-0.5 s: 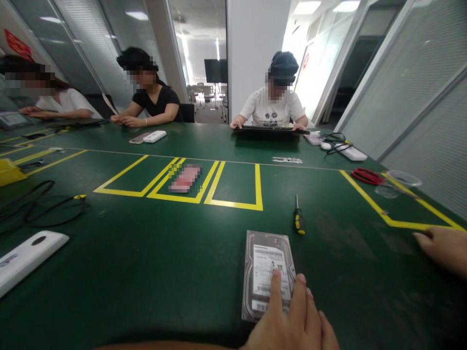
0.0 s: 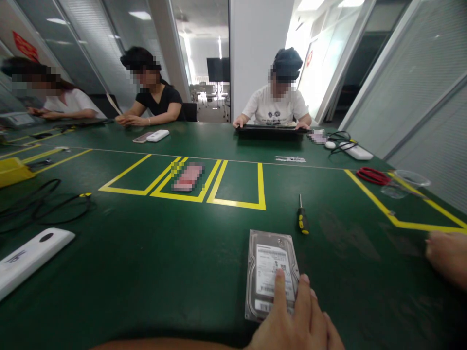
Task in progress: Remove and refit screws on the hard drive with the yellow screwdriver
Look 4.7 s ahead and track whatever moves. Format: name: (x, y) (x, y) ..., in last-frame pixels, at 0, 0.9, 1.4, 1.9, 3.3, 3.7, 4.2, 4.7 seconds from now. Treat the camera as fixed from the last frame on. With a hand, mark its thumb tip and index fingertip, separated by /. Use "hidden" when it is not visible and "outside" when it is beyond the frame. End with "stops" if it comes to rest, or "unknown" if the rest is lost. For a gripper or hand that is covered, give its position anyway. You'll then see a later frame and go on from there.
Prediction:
yellow and black screwdriver: (302, 218) (302, 218) (302, 218) (302, 218) (316, 231) (312, 239) (295, 249) (296, 250)
left hand: (331, 328)/(328, 314) outside (314, 268)/(316, 261) (274, 230)/(276, 242) (270, 269)/(266, 269) (266, 271)/(265, 273) (256, 252)/(254, 258) (247, 246)/(247, 248)

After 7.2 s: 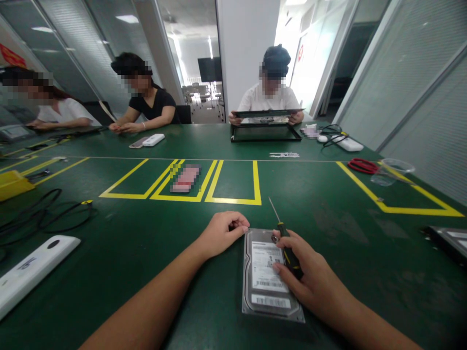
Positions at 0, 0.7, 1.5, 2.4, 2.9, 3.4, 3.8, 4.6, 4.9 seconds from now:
yellow and black screwdriver: (285, 239) (284, 239) (284, 236) (283, 237) (284, 236) (300, 231) (317, 204) (271, 200) (273, 206)
left hand: (246, 228)/(249, 229) (249, 231)/(248, 230) (247, 241)/(250, 229) (247, 238)/(253, 225) (242, 235)/(248, 224) (242, 232)/(249, 227) (245, 235)/(250, 225) stops
right hand: (280, 264)/(276, 247) (280, 264)/(275, 248) (280, 264)/(273, 246) (281, 264)/(274, 245) (283, 260)/(274, 243) (296, 243)/(287, 220) (306, 205)/(302, 194) (269, 195)/(271, 186) (272, 201)/(274, 191)

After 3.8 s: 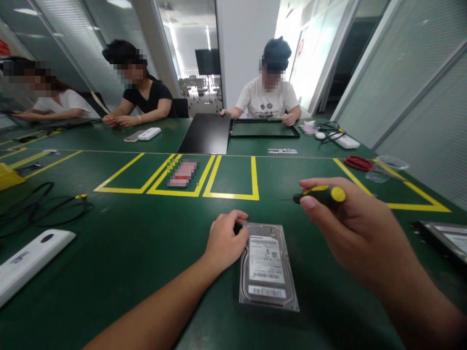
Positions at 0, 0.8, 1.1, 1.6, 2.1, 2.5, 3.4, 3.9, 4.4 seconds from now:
yellow and black screwdriver: (315, 196) (270, 193) (271, 199) (271, 202) (270, 201) (270, 200) (256, 196) (247, 198) (243, 197)
right hand: (304, 198)/(301, 187) (267, 189)/(270, 180) (270, 194)/(273, 185) (270, 197)/(273, 186) (268, 197)/(271, 187) (266, 197)/(269, 186) (257, 186)/(256, 174) (243, 184)/(248, 186) (247, 188)/(241, 187)

